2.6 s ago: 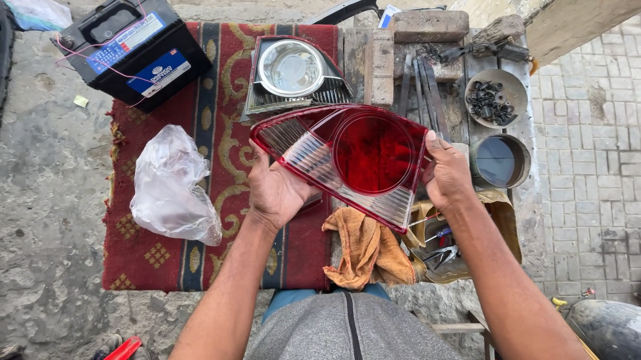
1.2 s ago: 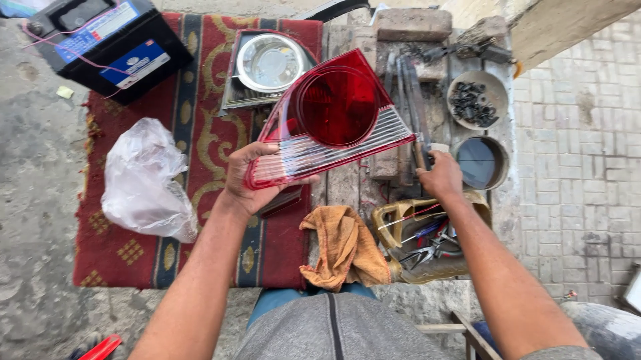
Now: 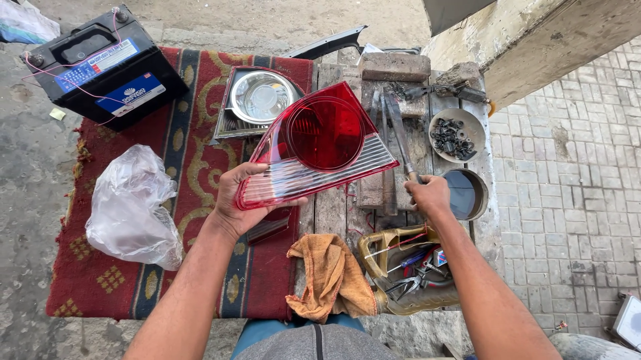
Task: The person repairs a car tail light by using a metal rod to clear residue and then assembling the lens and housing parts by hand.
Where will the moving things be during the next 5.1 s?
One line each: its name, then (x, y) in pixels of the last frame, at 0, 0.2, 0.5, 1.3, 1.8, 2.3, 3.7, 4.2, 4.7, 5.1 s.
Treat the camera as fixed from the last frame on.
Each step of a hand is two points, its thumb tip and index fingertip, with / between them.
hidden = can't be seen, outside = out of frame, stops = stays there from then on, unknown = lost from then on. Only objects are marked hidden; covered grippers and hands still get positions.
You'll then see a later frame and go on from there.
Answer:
red and clear tail light lens: (319, 148) (311, 141) (304, 128) (286, 111) (284, 108) stops
long flat metal rod with dark handle: (401, 145) (408, 149) (403, 154) (347, 200) (335, 200) (326, 203) (321, 206) (315, 210) (308, 218) (309, 222)
left hand: (264, 164)/(292, 156) (263, 158)/(290, 153) (263, 150)/(284, 143) (255, 148)/(264, 128) (251, 144)/(261, 124) (247, 145)/(257, 125) (250, 150)/(256, 130) (250, 148)/(256, 127) (245, 140)/(257, 127) (242, 133)/(258, 125)
right hand: (407, 184)/(410, 183) (410, 175)/(411, 184) (417, 211)/(421, 202) (374, 230)/(376, 224) (365, 237)/(366, 229) (357, 236)/(357, 231) (352, 238)/(354, 237) (347, 241)/(349, 241) (345, 251)/(356, 269) (348, 249)/(356, 265)

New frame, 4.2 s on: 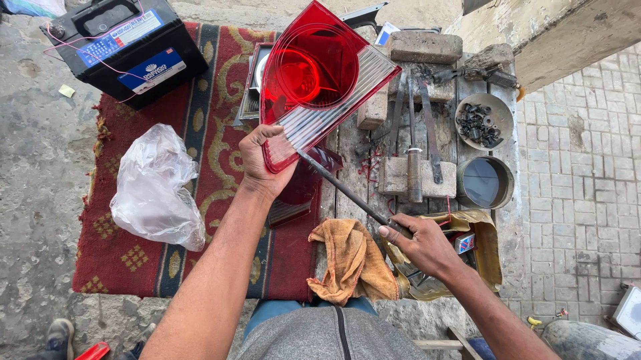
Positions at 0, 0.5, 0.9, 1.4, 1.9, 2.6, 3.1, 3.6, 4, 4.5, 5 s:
red and clear tail light lens: (319, 84) (324, 84) (325, 85) (329, 85) (335, 86) (325, 104) (329, 109) (327, 76) (280, 48) (280, 56) (291, 83)
long flat metal rod with dark handle: (355, 196) (350, 204) (349, 208) (347, 214) (351, 214) (446, 134) (432, 135) (348, 36) stops
left hand: (285, 131)/(290, 109) (283, 122)/(293, 109) (280, 114)/(296, 106) (277, 114)/(297, 106) (273, 109)/(301, 101) (266, 127)/(294, 113) (272, 129)/(297, 114) (289, 84)/(306, 82) (206, 21)/(250, 45) (237, 57)/(223, 41) (262, 85)/(247, 70)
right hand: (380, 228)/(381, 228) (378, 237)/(389, 256) (380, 236)/(388, 252) (378, 246)/(387, 261) (382, 244)/(389, 258) (433, 175)/(441, 175) (424, 167)/(434, 165) (293, 157)/(295, 133) (325, 70)/(326, 65) (360, 84)/(359, 90) (352, 106)/(348, 115)

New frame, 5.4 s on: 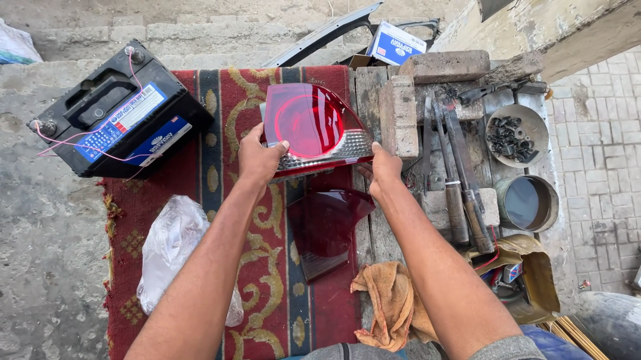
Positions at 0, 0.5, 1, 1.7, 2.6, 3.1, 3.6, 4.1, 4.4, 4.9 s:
red and clear tail light lens: (314, 128) (313, 132) (308, 155) (377, 239) (402, 273) (417, 297) (416, 276) (418, 263) (414, 245) (411, 247)
tail light housing with chrome reflector: (314, 150) (311, 152) (305, 181) (457, 304) outside outside outside outside outside outside
left hand: (292, 144)/(272, 123) (291, 150)/(268, 128) (270, 181)/(252, 145) (354, 259)/(323, 204) (384, 295)/(344, 239) (387, 327)/(342, 254) (403, 309)/(350, 246) (402, 283)/(354, 257) (413, 267)/(386, 266) (402, 267)/(374, 252)
right hand: (375, 143)/(379, 155) (365, 133)/(368, 146) (361, 159)/(373, 155) (435, 261)/(445, 232) (470, 284)/(474, 262) (494, 315)/(479, 261) (487, 295)/(476, 262) (491, 269)/(476, 260) (486, 244)/(463, 236) (487, 242)/(460, 233)

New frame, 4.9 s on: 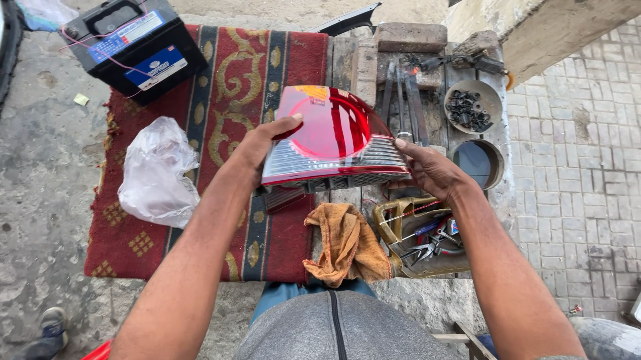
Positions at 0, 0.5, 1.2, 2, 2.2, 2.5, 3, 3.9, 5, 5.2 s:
red and clear tail light lens: (330, 137) (324, 139) (328, 139) (332, 140) (331, 140) (331, 150) (333, 163) (326, 171) (319, 167) (310, 163)
tail light housing with chrome reflector: (330, 175) (326, 177) (327, 159) (330, 124) (335, 100) (334, 107) (332, 130) (323, 146) (318, 141) (310, 135)
left hand: (306, 126)/(299, 137) (292, 130)/(295, 135) (287, 133)/(282, 117) (302, 120)/(287, 114) (302, 126)/(286, 112) (305, 149)/(292, 117) (297, 177)/(288, 136) (290, 184)/(277, 140) (282, 174)/(273, 127) (275, 171)/(266, 126)
right hand: (396, 143)/(386, 149) (388, 141)/(380, 140) (386, 164)/(385, 146) (378, 163)/(383, 139) (379, 164)/(382, 137) (380, 171)/(385, 143) (373, 170)/(388, 144) (360, 176)/(378, 154) (357, 176)/(371, 157) (350, 173)/(365, 149)

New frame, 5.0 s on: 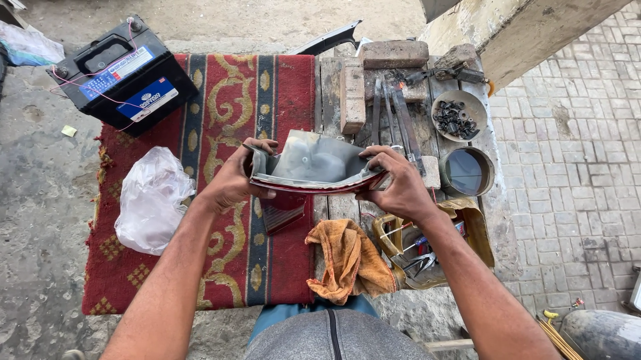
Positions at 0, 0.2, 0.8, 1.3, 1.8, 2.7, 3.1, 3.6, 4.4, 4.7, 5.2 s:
red and clear tail light lens: (319, 188) (310, 185) (299, 182) (303, 181) (308, 175) (286, 153) (282, 146) (292, 105) (284, 119) stops
tail light housing with chrome reflector: (316, 163) (308, 158) (296, 153) (299, 148) (304, 142) (280, 169) (270, 177) (223, 184) (226, 157) (256, 153) (291, 176)
left hand: (282, 198)/(270, 152) (275, 196)/(263, 152) (262, 186)/(246, 145) (267, 178)/(251, 134) (271, 174)/(257, 127) (261, 123)/(264, 135) (238, 100)/(247, 141) (194, 124)/(215, 146) (187, 100)/(215, 118) (219, 97)/(245, 116) (273, 126)/(277, 144)
right hand: (356, 194)/(368, 175) (349, 192)/(362, 168) (342, 184)/(352, 159) (343, 175)/(355, 154) (345, 170)/(356, 148) (314, 219)/(330, 129) (315, 205)/(328, 127) (305, 155)/(321, 100) (323, 167)/(335, 166) (326, 218)/(333, 212) (375, 167)/(366, 179)

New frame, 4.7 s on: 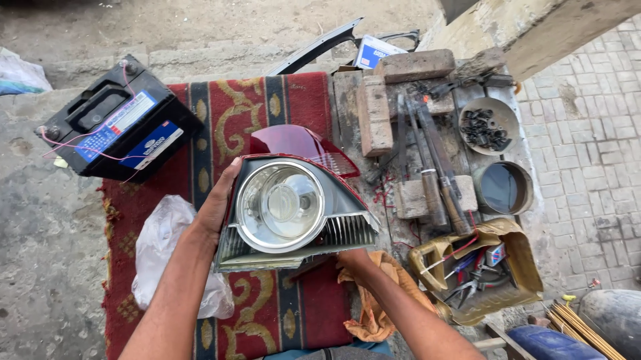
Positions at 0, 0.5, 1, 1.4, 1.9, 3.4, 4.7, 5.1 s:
tail light housing with chrome reflector: (290, 212) (330, 230) (352, 239) (341, 237) (340, 257) (318, 245) stops
long flat metal rod with dark handle: (443, 170) (443, 170) (443, 170) (443, 170) (438, 156) (458, 185) stops
round metal rod with thick wooden handle: (428, 170) (428, 170) (428, 170) (428, 170) (428, 170) (482, 193) (476, 196) (479, 202)
left hand: (244, 156)/(272, 168) (307, 180)/(308, 192) (348, 175)/(341, 187) (315, 180)/(314, 184) (309, 195)/(313, 208) (309, 181)/(285, 205) (304, 181)/(288, 207) (304, 182)/(287, 207)
right hand: (356, 249)/(360, 239) (418, 206)/(405, 215) (414, 228)/(390, 221) (430, 203)/(428, 202) (438, 188)/(442, 178) (492, 201)/(490, 186) (488, 202)/(506, 191) (489, 208)/(508, 197)

